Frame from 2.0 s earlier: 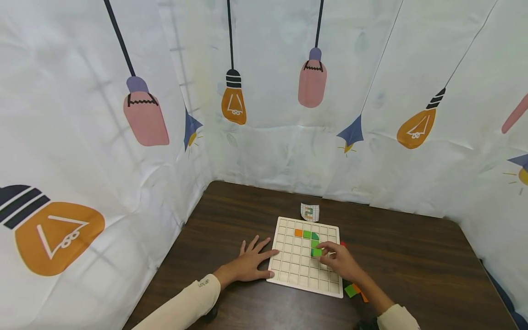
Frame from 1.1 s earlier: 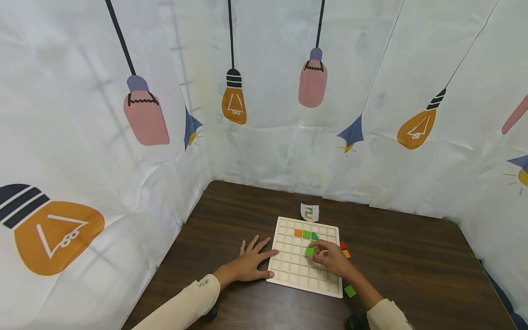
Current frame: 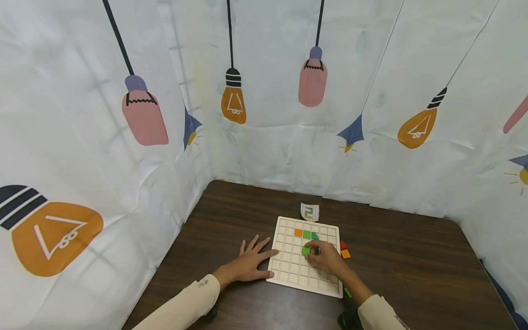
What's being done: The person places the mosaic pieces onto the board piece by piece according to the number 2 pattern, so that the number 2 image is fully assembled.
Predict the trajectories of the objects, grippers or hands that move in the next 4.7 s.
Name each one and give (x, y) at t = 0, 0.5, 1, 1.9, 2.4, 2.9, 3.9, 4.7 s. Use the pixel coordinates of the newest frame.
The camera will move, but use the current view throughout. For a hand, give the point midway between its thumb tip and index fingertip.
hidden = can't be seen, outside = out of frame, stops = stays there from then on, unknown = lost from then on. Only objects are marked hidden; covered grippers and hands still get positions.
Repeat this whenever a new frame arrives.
right hand: (297, 255) (297, 255) (299, 253) (333, 244) (340, 246) stops

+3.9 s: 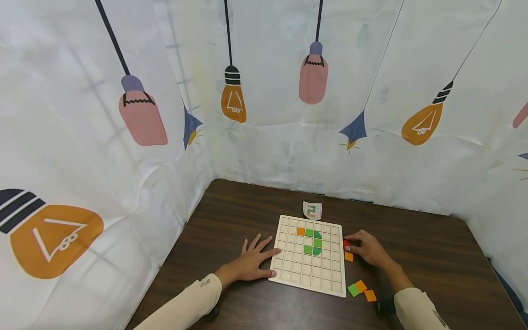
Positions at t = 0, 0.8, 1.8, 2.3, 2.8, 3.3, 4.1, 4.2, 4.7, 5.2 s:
red quarter-circle mosaic tile: (346, 244) (348, 244) (348, 241) (342, 241) (332, 241) (324, 241) (310, 244) (309, 244) (303, 246) (300, 248)
right hand: (339, 246) (341, 247) (341, 244) (335, 244) (325, 245) (316, 246) (303, 249) (301, 249) (296, 250) (292, 252)

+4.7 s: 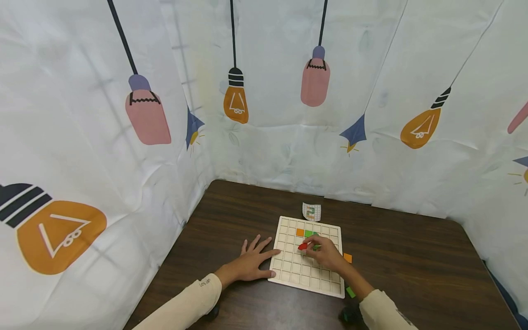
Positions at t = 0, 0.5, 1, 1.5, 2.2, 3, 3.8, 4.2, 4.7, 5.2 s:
right hand: (295, 251) (292, 253) (291, 253) (290, 253) (290, 253) (316, 245) (339, 279) (344, 288) stops

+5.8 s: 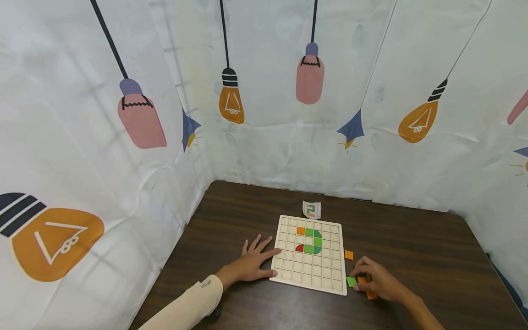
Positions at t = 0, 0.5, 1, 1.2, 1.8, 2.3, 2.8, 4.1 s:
green square mosaic tile: (351, 281) (351, 277) (353, 270) (352, 268) (342, 262) (331, 260) (320, 258) (299, 256)
right hand: (345, 286) (344, 282) (346, 275) (346, 274) (337, 266) (325, 264) (315, 263) (291, 261)

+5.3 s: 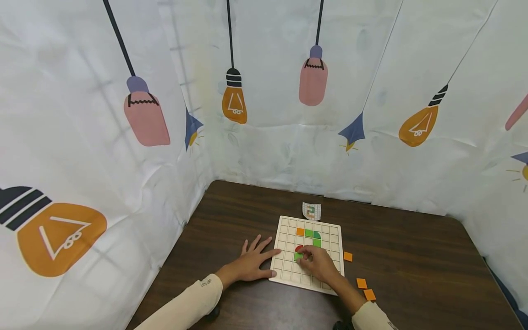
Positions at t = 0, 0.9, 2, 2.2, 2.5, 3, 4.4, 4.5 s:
right hand: (290, 261) (305, 255) (340, 258) (340, 258) (342, 259) (342, 260) (334, 257) (332, 258)

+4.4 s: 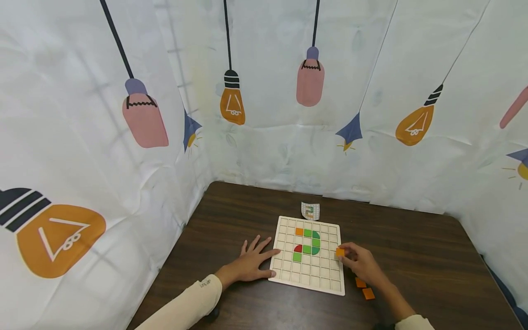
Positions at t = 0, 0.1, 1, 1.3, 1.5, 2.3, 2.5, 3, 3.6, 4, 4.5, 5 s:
orange square mosaic tile: (340, 252) (338, 253) (315, 259) (308, 261) (304, 263) (297, 265) stops
right hand: (333, 256) (331, 257) (307, 263) (300, 266) (295, 267) (288, 270) (287, 270) (287, 270) (288, 271) (288, 271) (310, 274) (346, 291)

